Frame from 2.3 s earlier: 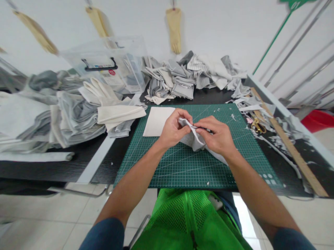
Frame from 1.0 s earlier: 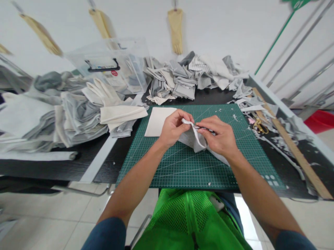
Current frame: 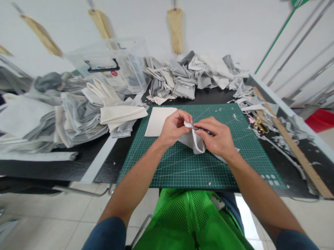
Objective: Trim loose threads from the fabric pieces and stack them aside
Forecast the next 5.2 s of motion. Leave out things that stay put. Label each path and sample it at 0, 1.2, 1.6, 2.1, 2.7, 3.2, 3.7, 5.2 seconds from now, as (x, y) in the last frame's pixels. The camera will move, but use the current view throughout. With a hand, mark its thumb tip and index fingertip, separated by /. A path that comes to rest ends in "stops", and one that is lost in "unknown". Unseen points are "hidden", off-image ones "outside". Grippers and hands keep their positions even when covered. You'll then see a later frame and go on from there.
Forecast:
left hand: (195, 132)/(187, 124) (191, 127)/(188, 122) (193, 127)/(189, 119) (196, 129)/(189, 119) (193, 127)/(187, 119) (193, 123)/(185, 118) (193, 122)/(191, 122) (196, 124)/(197, 121)
right hand: (196, 131)/(192, 126) (197, 129)/(193, 125) (197, 130)/(193, 124) (197, 130)/(193, 124) (198, 127)/(196, 121) (193, 133)/(192, 129) (195, 130)/(193, 126) (202, 124)/(197, 118)

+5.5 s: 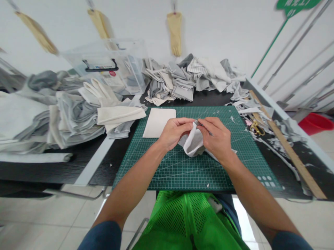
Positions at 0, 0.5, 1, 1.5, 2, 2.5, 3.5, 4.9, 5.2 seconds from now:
grey fabric piece with white edging: (195, 142) (195, 142) (195, 142) (195, 142) (194, 142) (195, 142) (194, 142) (201, 133) (202, 131)
small black thread-cutting tool: (205, 128) (207, 127) (206, 127) (208, 126) (206, 128) (209, 128) (206, 128) (223, 121) (227, 120)
left hand: (196, 126)/(195, 122) (194, 126)/(195, 122) (195, 126)/(195, 123) (194, 125)/(195, 122) (196, 126)/(195, 123) (196, 126)/(196, 123) (196, 127)/(196, 124) (174, 113)/(174, 117) (179, 122)/(179, 119)
right hand: (201, 126)/(195, 122) (203, 126)/(199, 120) (202, 125)/(197, 122) (203, 125)/(200, 121) (202, 126)/(197, 123) (203, 125)/(198, 123) (200, 127)/(197, 124) (212, 124)/(218, 128) (217, 117)/(217, 122)

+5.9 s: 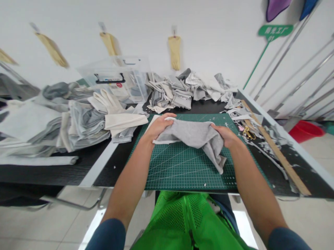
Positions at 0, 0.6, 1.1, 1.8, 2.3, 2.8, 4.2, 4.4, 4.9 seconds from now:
grey fabric piece with white edging: (197, 135) (198, 141) (200, 142) (198, 139) (196, 134) (196, 136) (196, 138) (195, 142) (184, 131)
small black thread-cutting tool: (217, 129) (214, 132) (214, 127) (220, 125) (225, 121) (220, 125) (214, 135) (206, 138) (202, 141)
left hand: (174, 123)/(176, 117) (182, 139)/(179, 138) (187, 141)/(190, 132) (185, 132)/(183, 123) (165, 118)/(167, 116) (172, 135)/(174, 129) (187, 128)/(186, 127) (195, 133)/(191, 130) (179, 124)/(179, 119)
right hand: (210, 126)/(208, 130) (207, 135)/(211, 135) (206, 126)/(208, 131) (212, 124)/(216, 126) (216, 122)/(217, 117) (216, 129)/(213, 122) (208, 119)/(209, 125) (198, 123)/(197, 125) (195, 126)/(194, 131)

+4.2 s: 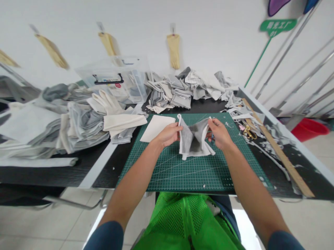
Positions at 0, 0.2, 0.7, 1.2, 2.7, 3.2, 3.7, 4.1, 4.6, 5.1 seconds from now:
grey fabric piece with white edging: (195, 139) (194, 143) (183, 131) (162, 131) (127, 115) (123, 115) stops
small black thread-cutting tool: (213, 135) (205, 139) (202, 141) (173, 128) (138, 116) (177, 107) (186, 108) (189, 107) (196, 119) (198, 122)
folded cream fabric piece: (157, 128) (157, 128) (157, 128) (143, 136) (119, 114) (113, 119) stops
grey fabric piece: (181, 99) (181, 99) (181, 99) (181, 99) (181, 99) (181, 99) (181, 100) (183, 101) (183, 117) (183, 137)
left hand: (185, 129)/(185, 127) (193, 134)/(190, 130) (177, 124)/(178, 120) (157, 126)/(155, 123) (127, 122)/(124, 116) (168, 109)/(168, 105) (176, 102)/(174, 102) (180, 100)/(181, 99) unknown
right hand: (207, 119)/(208, 125) (197, 124)/(196, 125) (194, 126)/(193, 132) (168, 131)/(171, 133) (137, 118)/(136, 118) (177, 109)/(175, 109) (185, 107)/(185, 108) (187, 109)/(188, 105) (194, 119)/(193, 115) (196, 126)/(196, 133)

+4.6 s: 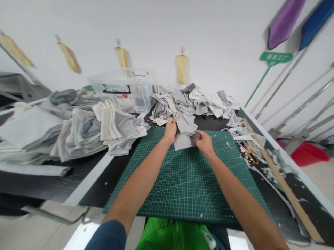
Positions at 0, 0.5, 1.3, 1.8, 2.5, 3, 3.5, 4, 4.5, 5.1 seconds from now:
small black thread-cutting tool: (198, 137) (200, 141) (204, 150) (204, 152) (206, 152) (206, 151) (207, 153) (206, 151) (207, 155) (208, 152)
grey fabric piece: (185, 133) (184, 154) (182, 171) (183, 173) (191, 181) (192, 184) (192, 185) stops
right hand: (196, 137)/(195, 132) (198, 146)/(197, 152) (197, 152)/(196, 146) (198, 157)/(198, 146) (194, 152)/(194, 154) (197, 150)/(197, 152) (198, 151)/(194, 150) (197, 152)/(197, 144) (196, 152)/(195, 150) (202, 153)/(203, 141)

